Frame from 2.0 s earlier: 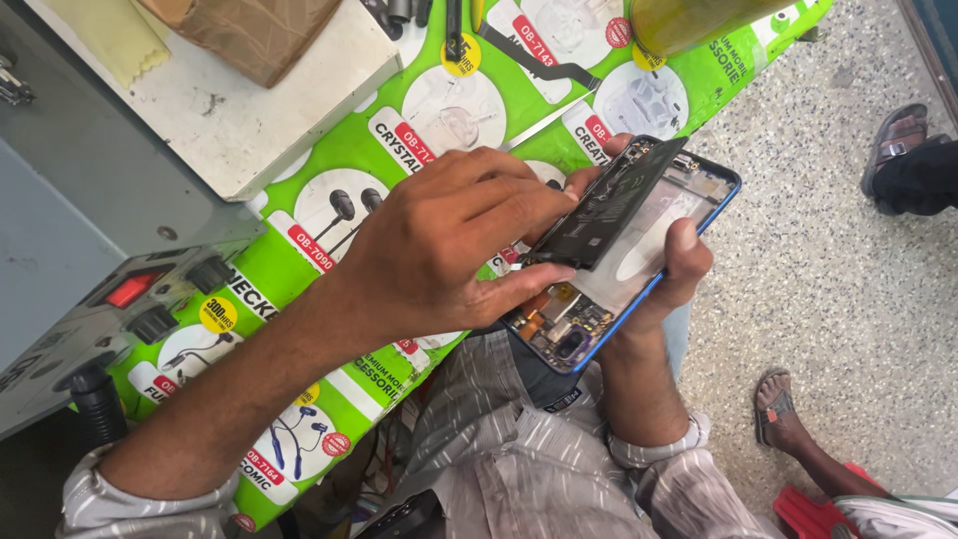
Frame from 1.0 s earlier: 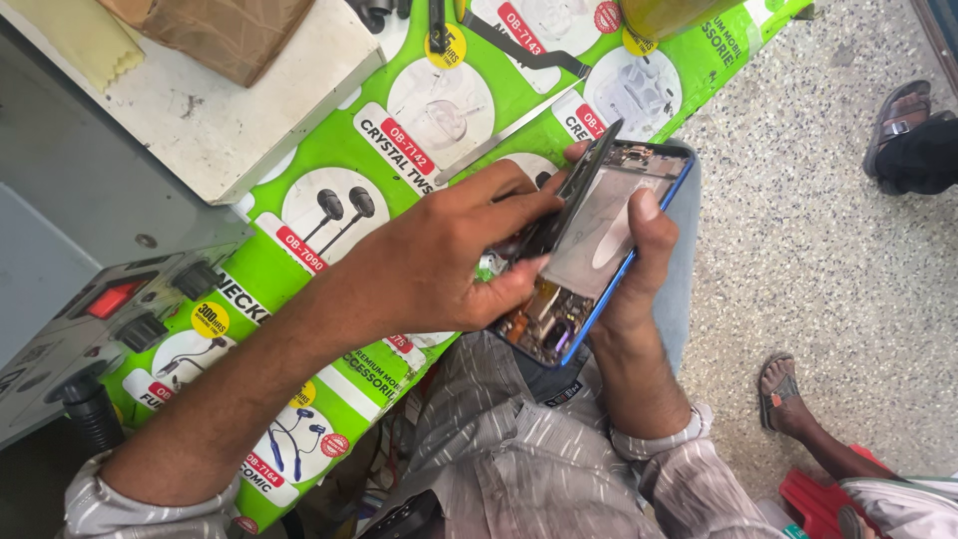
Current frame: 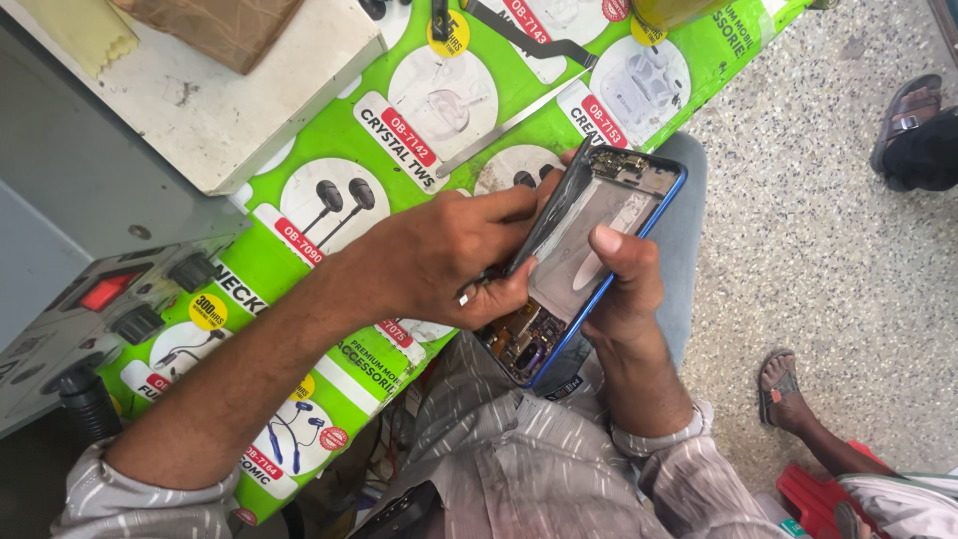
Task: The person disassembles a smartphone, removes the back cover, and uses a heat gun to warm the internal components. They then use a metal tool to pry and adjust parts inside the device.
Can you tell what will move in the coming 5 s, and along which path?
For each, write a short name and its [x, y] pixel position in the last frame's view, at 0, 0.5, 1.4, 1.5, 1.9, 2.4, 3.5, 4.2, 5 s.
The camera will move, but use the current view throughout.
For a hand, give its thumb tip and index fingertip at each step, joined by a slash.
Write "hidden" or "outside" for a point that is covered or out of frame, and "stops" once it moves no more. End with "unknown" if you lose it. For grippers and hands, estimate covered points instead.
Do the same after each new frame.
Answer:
opened blue smartphone: [584, 262] [584, 271] [626, 213] [622, 190] [425, 262] [527, 306] [529, 313] [494, 202] [471, 256]
black phone battery: [551, 205] [546, 212] [681, 177] [691, 160] [491, 211] [561, 260] [614, 260] [750, 150] [741, 186]
left hand: [530, 273]/[548, 239] [522, 287]/[524, 259] [518, 215]/[547, 136] [525, 255]/[530, 87] [550, 309]/[387, 91] [599, 379]/[558, 214] [590, 338]/[535, 219] [470, 227]/[429, 106] [451, 222]/[487, 125]
right hand: [610, 239]/[568, 162] [604, 250]/[558, 168] [698, 268]/[703, 123] [692, 270]/[694, 123] [593, 286]/[673, 127] [516, 230]/[548, 192] [655, 181]/[669, 172] [806, 135]/[768, 117] [679, 173]/[716, 155]

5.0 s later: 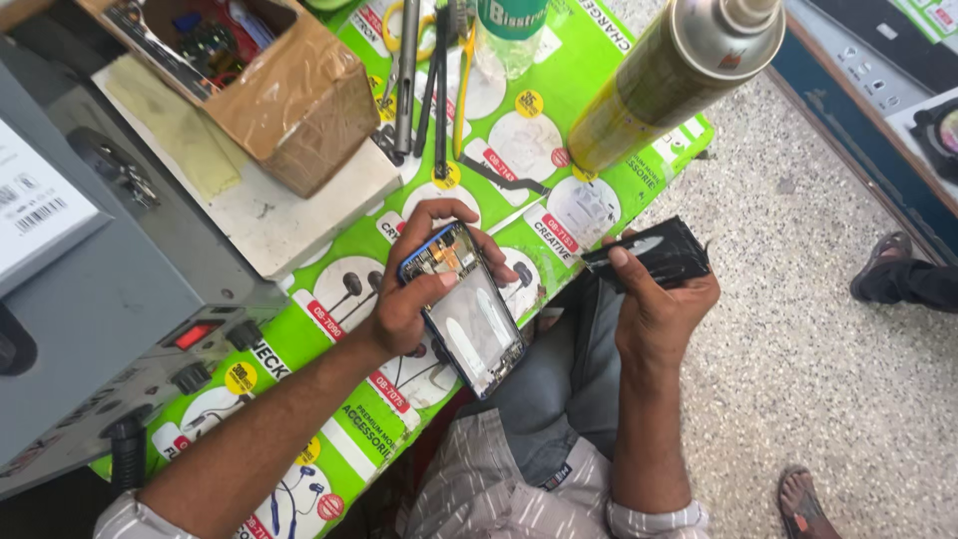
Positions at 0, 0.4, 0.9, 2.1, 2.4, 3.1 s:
opened blue smartphone: [461, 310] [464, 312] [450, 314] [470, 305] [472, 307] [484, 315]
black phone battery: [653, 256] [705, 248] [744, 257] [699, 164] [688, 142] [710, 129]
yellow spray can: [666, 82] [666, 82] [666, 82] [666, 82] [666, 82] [604, 68]
left hand: [446, 283]/[471, 220] [457, 283]/[479, 229] [446, 275]/[462, 223] [478, 275]/[481, 216] [475, 275]/[482, 222] [487, 279]/[500, 233]
right hand: [616, 254]/[639, 241] [675, 242]/[705, 226] [683, 246]/[701, 238] [694, 149]/[696, 105] [651, 177]/[700, 106] [568, 147]/[665, 57]

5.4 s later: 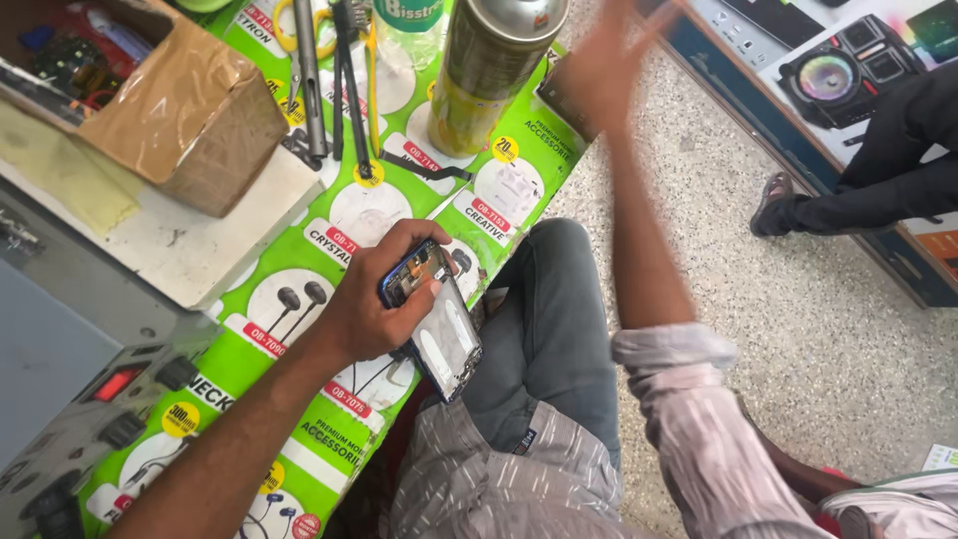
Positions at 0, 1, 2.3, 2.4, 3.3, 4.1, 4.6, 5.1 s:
opened blue smartphone: [433, 317] [442, 331] [438, 326] [438, 326] [432, 329] [367, 285] [347, 285] [352, 273]
black phone battery: [561, 93] [587, 100] [571, 119] stops
left hand: [430, 287]/[441, 243] [440, 298]/[451, 254] [439, 295]/[450, 252] [440, 295]/[451, 253] [433, 298]/[447, 255] [252, 219]/[342, 184] [223, 206]/[357, 179] [253, 203]/[366, 191]

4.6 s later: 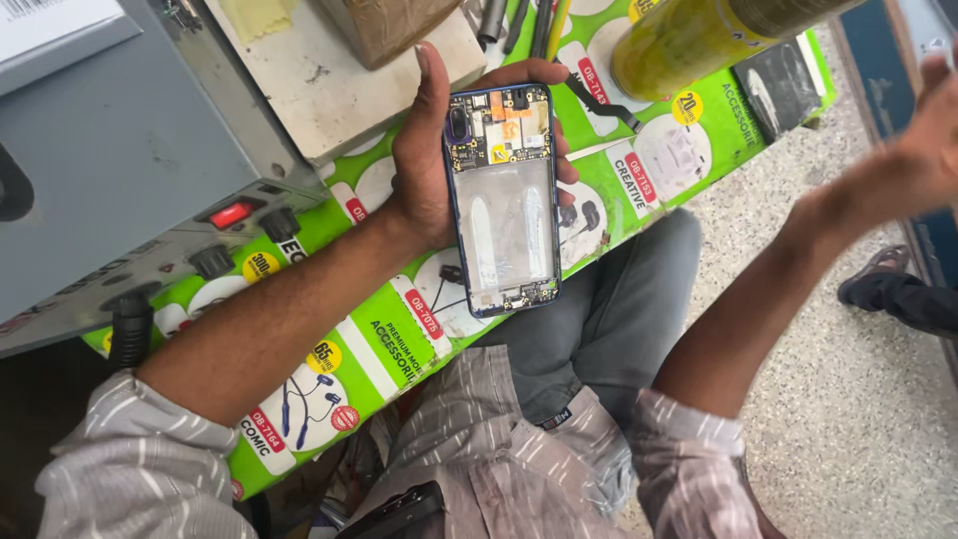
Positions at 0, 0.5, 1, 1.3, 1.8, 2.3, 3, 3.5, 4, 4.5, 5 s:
opened blue smartphone: [504, 199] [522, 189] [523, 196] [523, 198] [524, 219] [530, 229] [525, 265] [530, 242] [534, 187] stops
taped cardboard box: [389, 22] [389, 22] [389, 22] [389, 22] [389, 22] outside outside [373, 17] stops
left hand: [412, 51]/[560, 72] [454, 62]/[566, 92] [462, 68]/[572, 104] [461, 66]/[577, 96] [484, 77]/[577, 114] [524, 104]/[571, 144] [539, 167]/[570, 107] [501, 107]/[546, 98] [485, 45]/[583, 61] [498, 47]/[590, 69] [497, 51]/[585, 75]
right hand: [944, 76]/[956, 39] [550, 226]/[582, 163] [548, 237]/[584, 177] [593, 209]/[589, 192] [619, 181]/[621, 180] [353, 26]/outside [428, 188]/[544, 22] [365, 52]/outside [742, 178]/[708, 208] [672, 179]/[643, 193] [632, 198]/[639, 177]

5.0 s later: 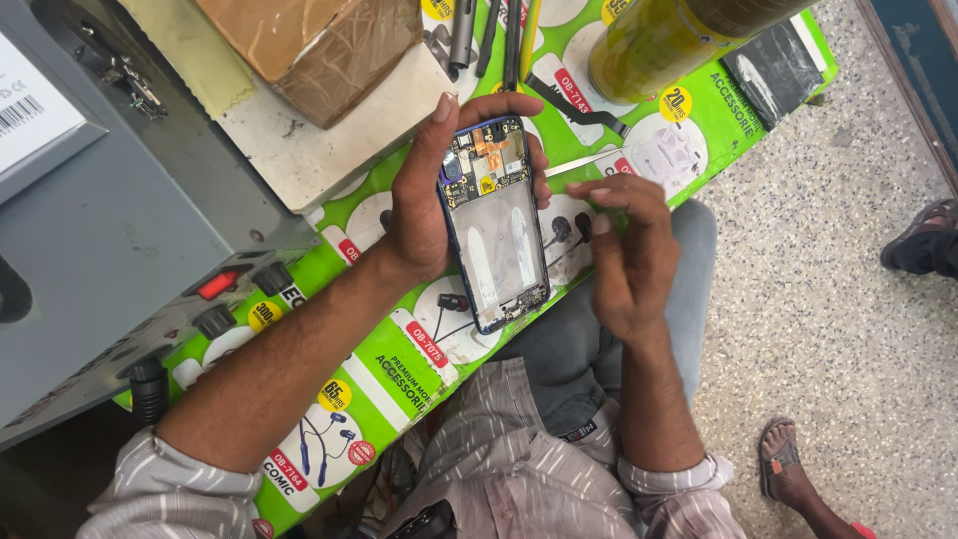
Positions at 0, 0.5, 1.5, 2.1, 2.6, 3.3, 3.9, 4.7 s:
opened blue smartphone: [494, 223] [494, 229] [493, 235] [491, 238] [492, 235] [498, 238] [509, 232] [514, 237]
left hand: [437, 98]/[535, 106] [441, 108]/[530, 118] [442, 121]/[517, 128] [441, 127]/[516, 135] [448, 127]/[521, 133] [465, 131]/[525, 135] [474, 130]/[532, 133] [479, 131]/[538, 134]
right hand: [602, 217]/[605, 196] [531, 236]/[582, 205] [551, 237]/[582, 220] [548, 248]/[561, 255] [572, 244]/[601, 244] [657, 223]/[675, 198] [699, 215]/[714, 185] [761, 246]/[775, 200]

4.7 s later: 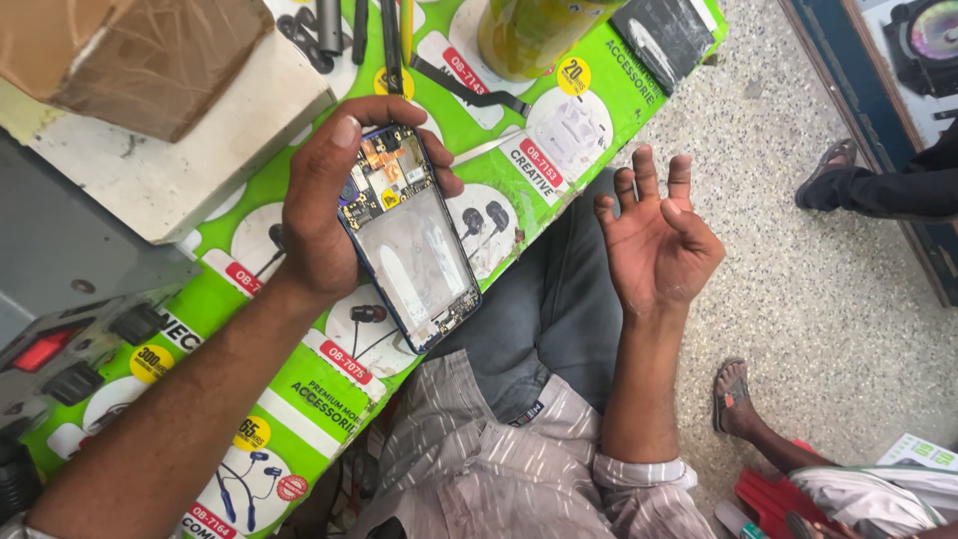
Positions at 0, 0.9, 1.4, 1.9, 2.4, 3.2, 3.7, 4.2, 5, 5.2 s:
opened blue smartphone: [407, 238] [417, 236] [415, 239] [426, 242] [425, 243] [434, 240] [428, 241] [438, 185] [484, 187] [487, 194]
black phone battery: [663, 30] [663, 30] [663, 30] [663, 30] [694, 40] [625, 147] hidden hidden hidden hidden
blue and yellow handheld tool: hidden hidden hidden hidden hidden hidden hidden hidden [623, 196] [620, 217]
left hand: [340, 126]/[417, 120] [351, 126]/[422, 130] [357, 130]/[424, 130] [361, 126]/[430, 119] [370, 130]/[432, 121] [369, 128]/[434, 120] [358, 129]/[422, 130] [411, 165]/[374, 104] [430, 173]/[405, 104] [428, 184]/[395, 125]
right hand: [672, 208]/[680, 160] [774, 135]/[771, 116] [709, 113]/[735, 103] [775, 103]/[776, 59] [657, 89]/[749, 58] [621, 126]/[635, 98] [530, 124]/[529, 103] [485, 149]/[485, 119] [643, 193]/[609, 185] [644, 217]/[615, 192]

